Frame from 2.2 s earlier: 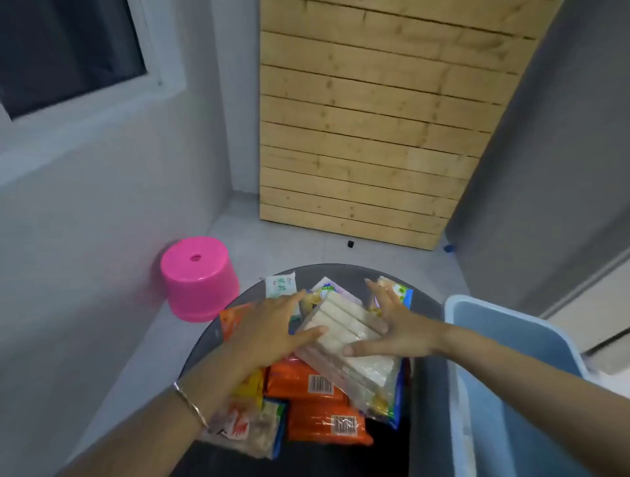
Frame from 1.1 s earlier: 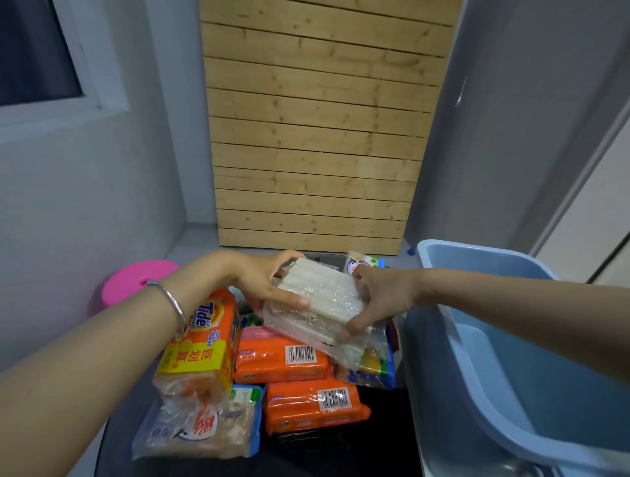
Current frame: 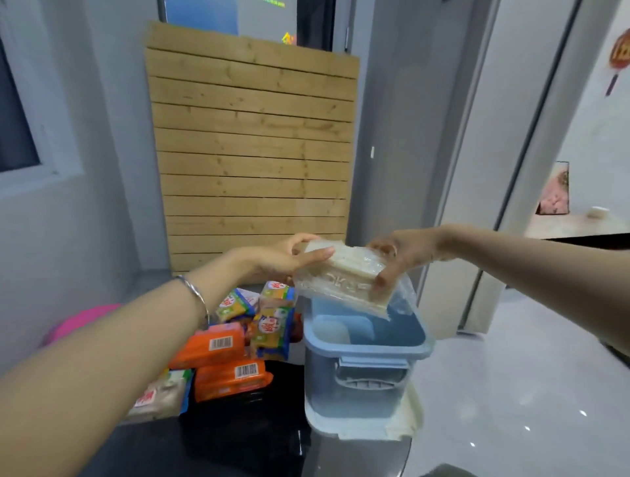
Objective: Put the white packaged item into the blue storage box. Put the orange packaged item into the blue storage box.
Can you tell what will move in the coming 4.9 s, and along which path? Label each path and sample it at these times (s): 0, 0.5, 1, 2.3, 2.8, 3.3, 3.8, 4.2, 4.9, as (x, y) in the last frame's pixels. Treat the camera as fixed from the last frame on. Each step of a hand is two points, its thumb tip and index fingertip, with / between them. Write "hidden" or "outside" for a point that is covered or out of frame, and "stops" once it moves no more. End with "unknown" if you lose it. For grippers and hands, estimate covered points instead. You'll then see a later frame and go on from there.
white soap pack in clear wrap: (345, 276) (353, 283) (344, 305) (339, 307) stops
orange Tide soap pack: (147, 334) (147, 334) (147, 334) (147, 334) (147, 334) (140, 341) (130, 341) (233, 268) (331, 324)
left hand: (335, 251)/(324, 241) (342, 283)/(334, 254) (326, 320)/(317, 289) (324, 273)/(321, 275) (202, 283)/(198, 266) (168, 335)/(165, 333) (150, 322)/(159, 335) (226, 247)/(238, 250) (315, 290)/(321, 297)
right hand: (373, 294)/(362, 272) (374, 296)/(366, 278) (363, 318)/(364, 292) (339, 295)/(338, 275) (250, 282)/(247, 277) (164, 342)/(180, 326) (131, 342)/(153, 321) (229, 252)/(238, 242) (322, 309)/(323, 322)

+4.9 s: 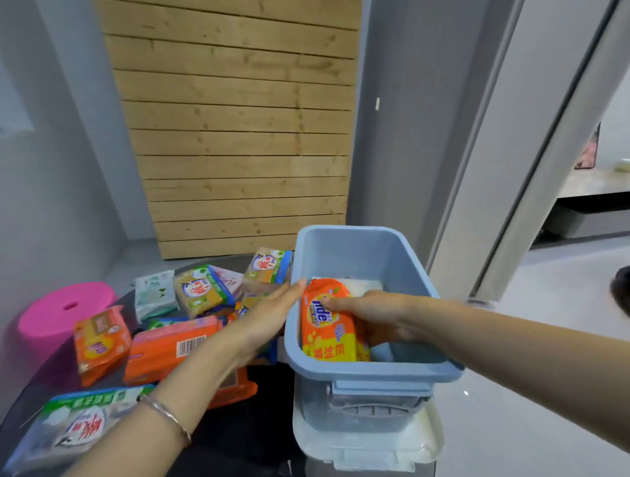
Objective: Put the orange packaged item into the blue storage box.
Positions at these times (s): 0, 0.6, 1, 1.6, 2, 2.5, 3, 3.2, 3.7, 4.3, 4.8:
yellow soap pack with blue edge: (268, 269) (268, 269) (268, 269) (266, 267) (260, 236) (293, 184) (377, 270) (377, 324) (381, 335) (376, 345) (376, 345)
left hand: (309, 280)/(317, 285) (306, 282)/(313, 278) (212, 252)/(219, 252) (257, 240)/(274, 275) (248, 227)/(252, 237) (270, 186)/(274, 173) (327, 246)/(309, 221) (319, 286)/(306, 266) (315, 286)/(307, 267) (318, 279)/(311, 269) (184, 309)/(188, 296)
right hand: (318, 303)/(320, 317) (323, 325)/(326, 341) (279, 221)/(284, 231) (263, 242)/(272, 264) (261, 198)/(255, 230) (289, 147)/(288, 182) (368, 228)/(373, 254) (353, 287)/(369, 302) (347, 301)/(356, 309) (337, 278)/(340, 306) (238, 249)/(236, 275)

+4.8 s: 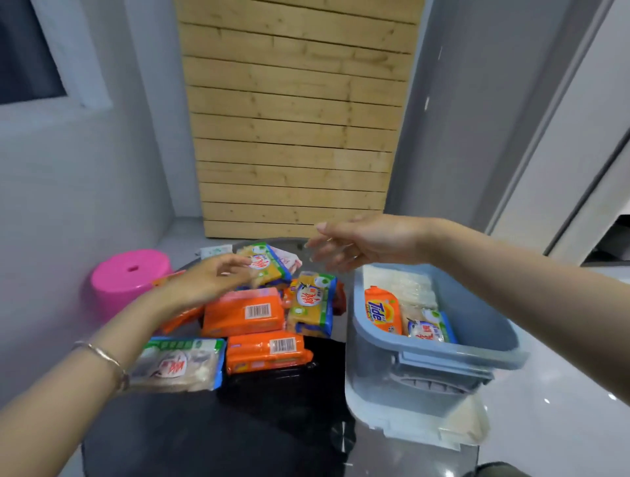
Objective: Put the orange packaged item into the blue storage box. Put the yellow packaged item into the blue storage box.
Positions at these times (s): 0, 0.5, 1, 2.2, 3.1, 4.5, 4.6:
yellow soap pack with blue edge: (263, 266) (259, 264) (264, 262) (391, 230) (385, 284) stops
yellow soap pack with blue edge: (310, 302) (314, 303) (306, 301) (407, 213) (384, 260) stops
orange soap pack: (244, 312) (244, 312) (244, 312) (244, 312) (244, 312) (223, 313) (218, 327)
left hand: (258, 276)/(257, 266) (263, 258)/(256, 284) (270, 259)/(268, 266) (399, 187)/(406, 211) (361, 242)/(368, 256) (234, 328)/(240, 292) (226, 344)/(235, 301)
right hand: (317, 226)/(308, 251) (285, 269)/(311, 288) (288, 298)/(308, 309) (395, 193)/(379, 214) (371, 249)/(370, 266) (271, 261)/(273, 275) (263, 266)/(266, 279)

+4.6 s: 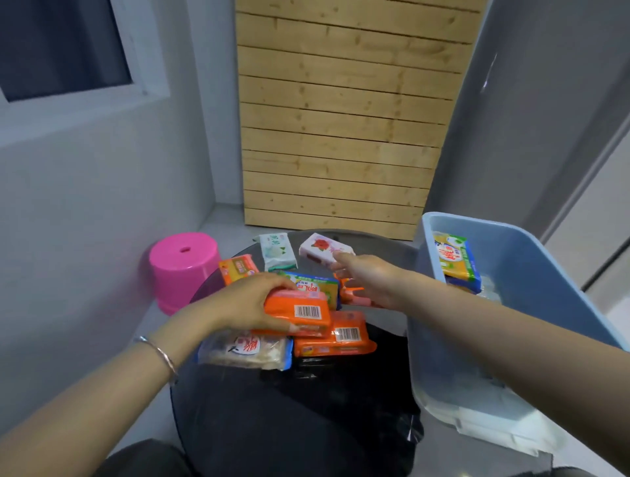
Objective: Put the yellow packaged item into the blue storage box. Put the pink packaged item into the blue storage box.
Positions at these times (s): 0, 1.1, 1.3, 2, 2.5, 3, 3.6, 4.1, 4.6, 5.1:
yellow soap pack with blue edge: (313, 288) (305, 244) (300, 236) (468, 216) (495, 256) (490, 279) (498, 258) (497, 262) stops
pale soap pack with green and blue edge: (246, 348) (200, 305) (218, 271) (453, 235) (504, 285) (496, 305) hidden hidden (500, 303) (500, 303)
orange soap pack: (293, 312) (281, 324) (281, 324) (281, 324) (281, 324) (281, 324) (281, 324) (281, 324) (286, 326) (256, 290)
orange soap pack: (335, 336) (335, 336) (335, 336) (335, 336) (335, 336) (335, 336) (335, 336) (335, 336) (325, 336) (341, 279)
left hand: (299, 329)/(301, 288) (211, 306)/(197, 292) (223, 268)/(219, 268) (421, 211)/(446, 213) (440, 253)/(432, 240) (439, 255)/(432, 240) (441, 254)/(432, 241) (408, 258)/(397, 253) (290, 358)/(298, 302) (246, 258)/(257, 272)
right hand: (333, 256)/(330, 269) (285, 254)/(305, 241) (281, 222)/(289, 235) (456, 188)/(438, 209) (479, 231)/(499, 234) (473, 253)/(484, 234) (460, 293)/(446, 243) (449, 268)/(439, 235) (319, 361)/(323, 324) (348, 256)/(328, 271)

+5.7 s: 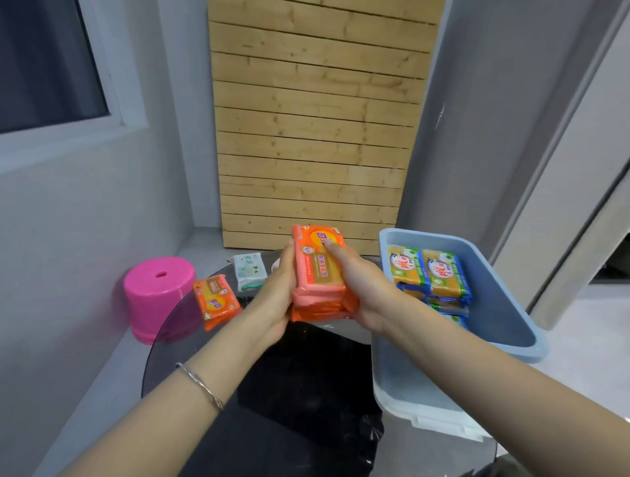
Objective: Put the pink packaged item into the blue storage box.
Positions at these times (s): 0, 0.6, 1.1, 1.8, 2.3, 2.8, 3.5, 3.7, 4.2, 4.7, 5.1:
orange soap pack: (320, 303) (469, 300) (446, 315) hidden hidden hidden hidden hidden hidden hidden hidden
orange soap pack: (321, 268) (445, 277) (422, 304) (417, 309) stops
orange soap pack: (217, 300) (217, 300) (217, 300) (217, 300) (217, 300) (221, 297) (230, 279) (265, 263) (382, 266) (476, 308) (465, 325)
orange soap pack: (337, 298) (337, 298) (337, 298) (337, 298) (337, 298) (333, 303) (295, 253) (303, 248) (409, 252) (484, 288) (468, 310)
left hand: (298, 237)/(326, 260) (394, 236)/(387, 242) (386, 264)/(393, 268) (376, 266)/(368, 261) (252, 280)/(238, 271) (236, 292)/(201, 290) (244, 265)/(232, 272) (258, 238)/(268, 249) (406, 235)/(396, 246) (429, 241)/(404, 224) (410, 292)/(410, 279)
right hand: (323, 240)/(316, 243) (433, 251)/(420, 271) (409, 283)/(408, 295) (416, 292)/(413, 293) (296, 289)/(309, 271) (331, 319)/(330, 287) (277, 237)/(284, 252) (298, 222)/(297, 236) (398, 218)/(390, 231) (481, 256)/(462, 260) (454, 294)/(446, 290)

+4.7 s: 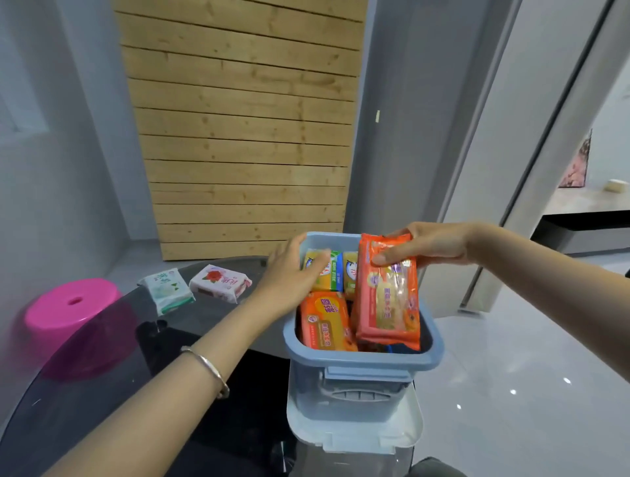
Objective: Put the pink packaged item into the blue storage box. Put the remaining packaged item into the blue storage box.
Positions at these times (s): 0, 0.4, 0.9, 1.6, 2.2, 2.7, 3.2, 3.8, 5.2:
orange soap pack: (379, 315) (372, 333) hidden hidden hidden hidden hidden hidden hidden
orange soap pack: (388, 292) (376, 316) (378, 325) stops
white and green soap pack: (168, 290) (168, 290) (168, 290) (168, 290) (169, 289) (182, 289) (184, 304) (221, 220) (339, 243)
white and pink soap pack: (220, 282) (220, 282) (220, 282) (220, 282) (219, 282) (211, 309) (218, 320) (267, 244) (348, 277)
left hand: (330, 248)/(311, 230) (321, 302)/(323, 287) (322, 304)/(324, 288) (286, 272)/(285, 273) (157, 288)/(162, 291) (170, 284)/(175, 286) (175, 304)/(175, 297) (218, 222)/(211, 207) (318, 245)/(299, 227)
right hand: (376, 261)/(369, 264) (359, 301)/(354, 297) (358, 311)/(359, 310) (332, 276)/(321, 271) (200, 275)/(220, 283) (203, 289)/(205, 297) (209, 303)/(203, 305) (250, 224)/(254, 233) (345, 284)/(332, 257)

